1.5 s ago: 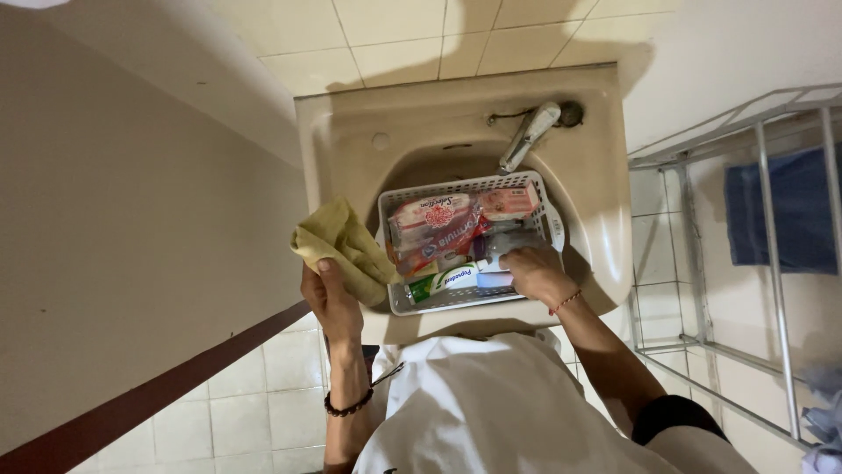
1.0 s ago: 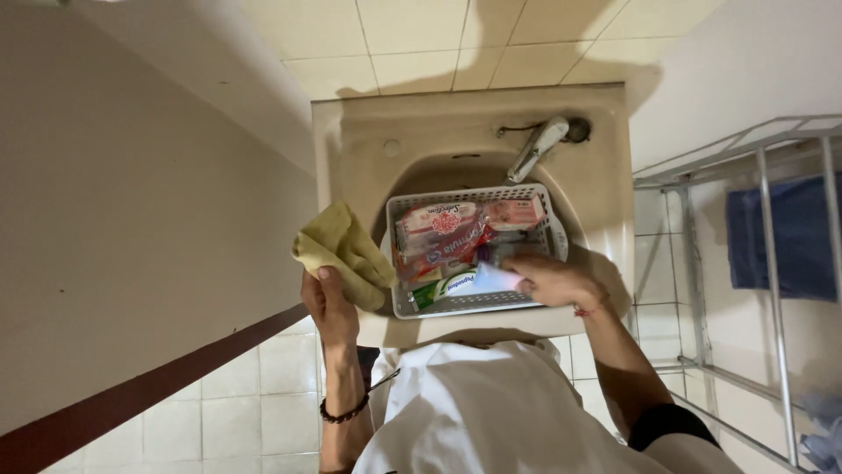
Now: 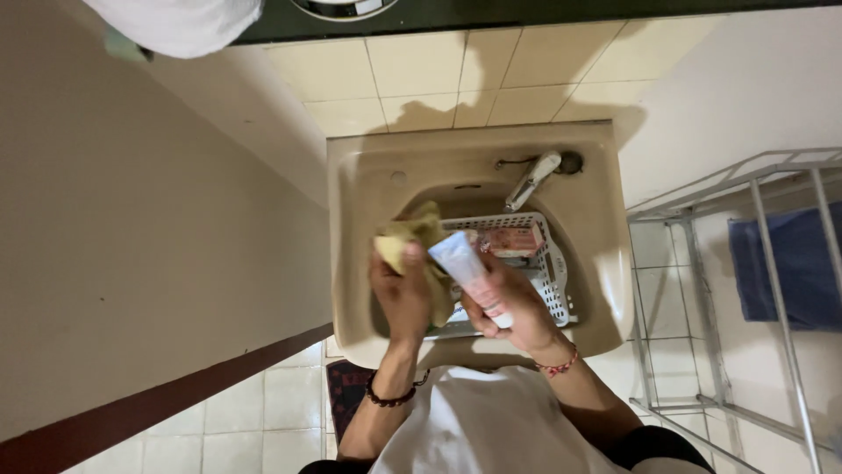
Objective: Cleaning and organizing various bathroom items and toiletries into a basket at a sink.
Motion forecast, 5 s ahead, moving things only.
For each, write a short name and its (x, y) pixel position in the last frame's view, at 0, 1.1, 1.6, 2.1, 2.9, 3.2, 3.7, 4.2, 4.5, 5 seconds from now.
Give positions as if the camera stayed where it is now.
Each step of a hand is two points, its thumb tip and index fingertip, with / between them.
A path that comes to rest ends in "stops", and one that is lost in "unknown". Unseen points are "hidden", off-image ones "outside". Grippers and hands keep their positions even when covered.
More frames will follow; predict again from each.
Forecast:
yellow cloth: (414, 248) (442, 252) (467, 298) (472, 272) (456, 322) (429, 254) (474, 276) (471, 318) (452, 285) (427, 275)
pink and blue tube: (470, 276) (468, 268) (545, 222) (489, 238) (494, 275) (505, 255) (505, 265) (498, 280) (495, 277) (559, 245)
left hand: (418, 246)/(411, 229) (450, 276)/(437, 227) (461, 317)/(472, 288) (489, 287)/(457, 223) (455, 297)/(482, 288) (434, 268)/(442, 247) (482, 286)/(474, 249) (473, 298)/(490, 287) (461, 282)/(475, 284) (424, 259)/(434, 256)
right hand: (503, 276)/(461, 253) (481, 289)/(469, 261) (532, 262)/(527, 222) (497, 281)/(491, 252) (520, 260)/(497, 246) (538, 246)/(519, 245) (516, 261)/(503, 262) (513, 262)/(500, 254) (493, 289)/(498, 247) (556, 257)/(565, 232)

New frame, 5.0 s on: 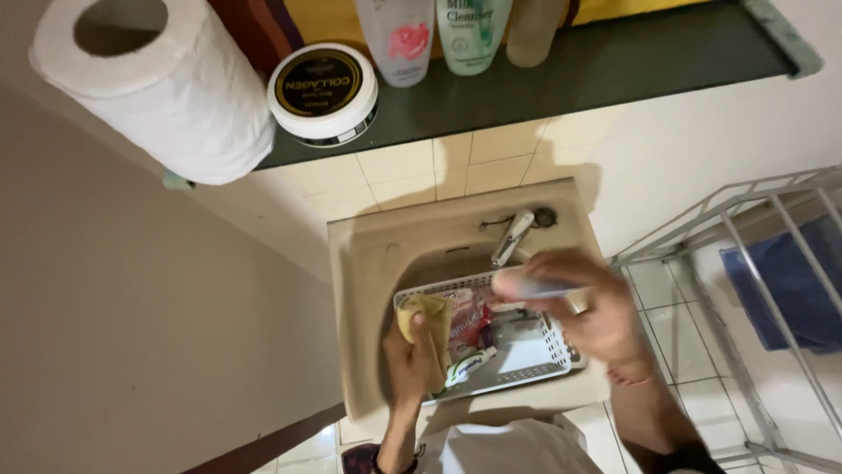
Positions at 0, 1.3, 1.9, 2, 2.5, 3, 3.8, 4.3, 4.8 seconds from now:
yellow cloth: (426, 329) (426, 354) (394, 357) (383, 351) (375, 352) (375, 355) (366, 351) (380, 350) (380, 350)
pink and blue tube: (533, 286) (579, 6) hidden hidden hidden hidden hidden hidden hidden
green and white toothpaste tube: (466, 367) (466, 367) (466, 367) (466, 367) (466, 367) (462, 369) (484, 364) (483, 363) (461, 365)
left hand: (421, 314)/(431, 311) (413, 339)/(426, 331) (408, 356)/(388, 329) (396, 354)/(374, 329) (374, 348)/(356, 331) (372, 355)/(355, 338) (362, 352)/(347, 336) (379, 344)/(371, 329) (378, 345)/(371, 335)
right hand: (533, 297)/(535, 274) (584, 3)/outside (638, 240)/(621, 232) (563, 275)/(561, 264) (515, 350)/(511, 336) (497, 370)/(479, 353) (518, 370)/(507, 358) (516, 372)/(505, 362) (466, 370)/(447, 339)

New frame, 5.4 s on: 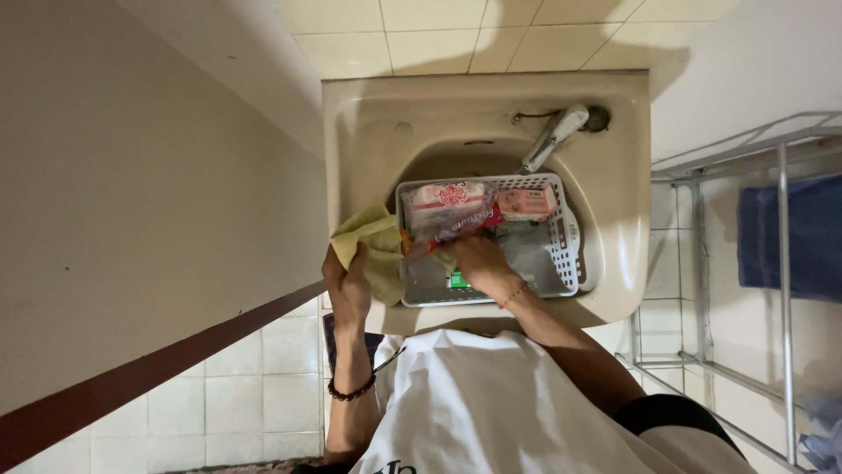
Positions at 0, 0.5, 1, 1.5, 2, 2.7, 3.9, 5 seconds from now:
yellow soap bar: (447, 261) (455, 268) (464, 262) (477, 258) (483, 248) (802, 183) hidden hidden
left hand: (358, 245)/(358, 229) (356, 247)/(359, 233) (356, 248)/(358, 229) (363, 243)/(340, 212) (480, 260)/(470, 228) (706, 266)/(731, 183) outside (444, 280)/(430, 252)
right hand: (454, 261)/(446, 257) (463, 271)/(447, 245) (469, 270)/(452, 247) (497, 274)/(466, 238) (477, 279)/(488, 226) (748, 201)/outside unknown

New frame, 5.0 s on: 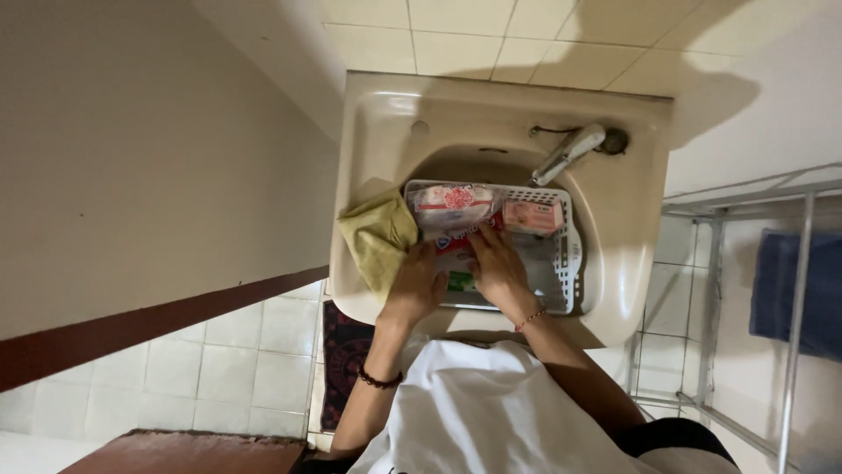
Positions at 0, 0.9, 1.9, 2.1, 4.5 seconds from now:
red and orange toothbrush pack: (460, 238) (482, 264) (445, 238) (456, 214) hidden
left hand: (443, 274)/(433, 245) (425, 237)/(438, 212) (469, 248)/(451, 219) (466, 259)/(456, 206) (288, 165)/(291, 162)
right hand: (473, 264)/(470, 230) (506, 260)/(500, 244) (454, 279)/(450, 258) (461, 264)/(450, 243) unknown

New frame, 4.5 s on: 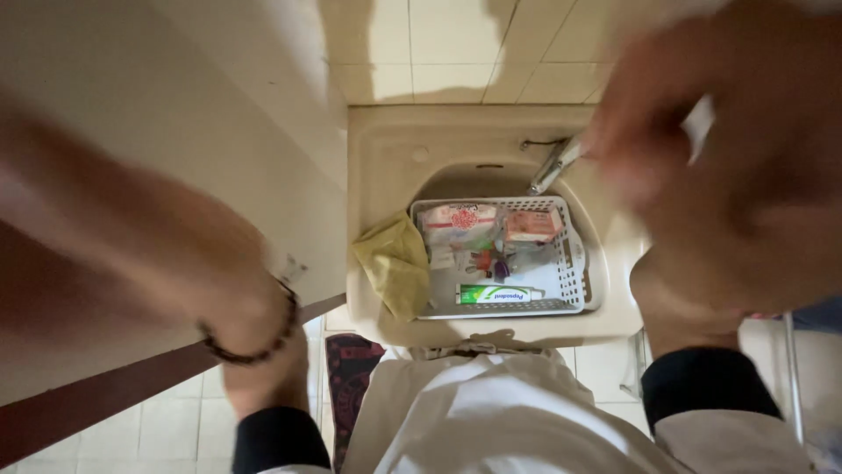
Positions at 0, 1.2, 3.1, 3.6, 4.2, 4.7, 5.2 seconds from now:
green and white toothpaste tube: (497, 294) (498, 308) outside hidden hidden hidden hidden
left hand: (336, 185)/(340, 181) (481, 308)/(483, 299) outside unknown

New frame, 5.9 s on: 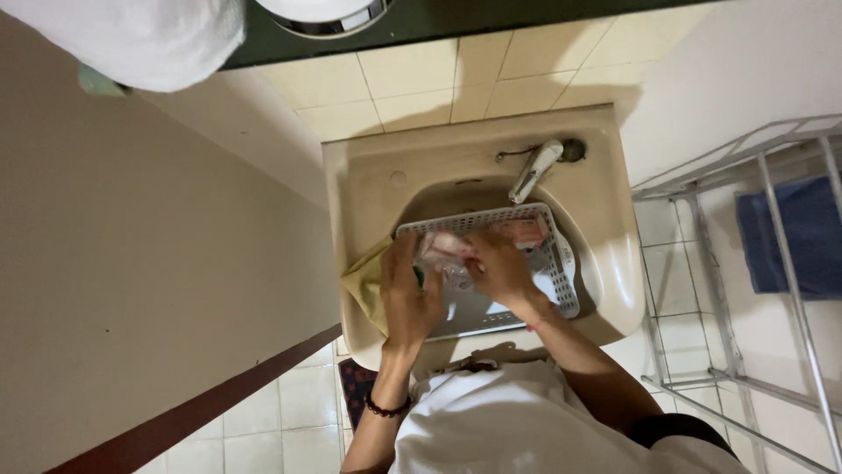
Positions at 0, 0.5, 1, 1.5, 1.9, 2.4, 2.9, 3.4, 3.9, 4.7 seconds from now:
pack of cotton pads: (447, 249) (474, 256) (507, 210) (543, 197) (696, 183) (824, 209) outside outside outside outside
left hand: (438, 269)/(411, 231) (478, 262)/(446, 216) (483, 259)/(468, 199) (563, 226)/(527, 194) (739, 293)/(680, 112) outside outside outside (822, 49)/outside (820, 52)/outside
right hand: (467, 261)/(458, 241) (505, 280)/(517, 221) (536, 264)/(549, 221) (583, 297)/(616, 223) (810, 276)/(837, 187) outside outside outside outside outside

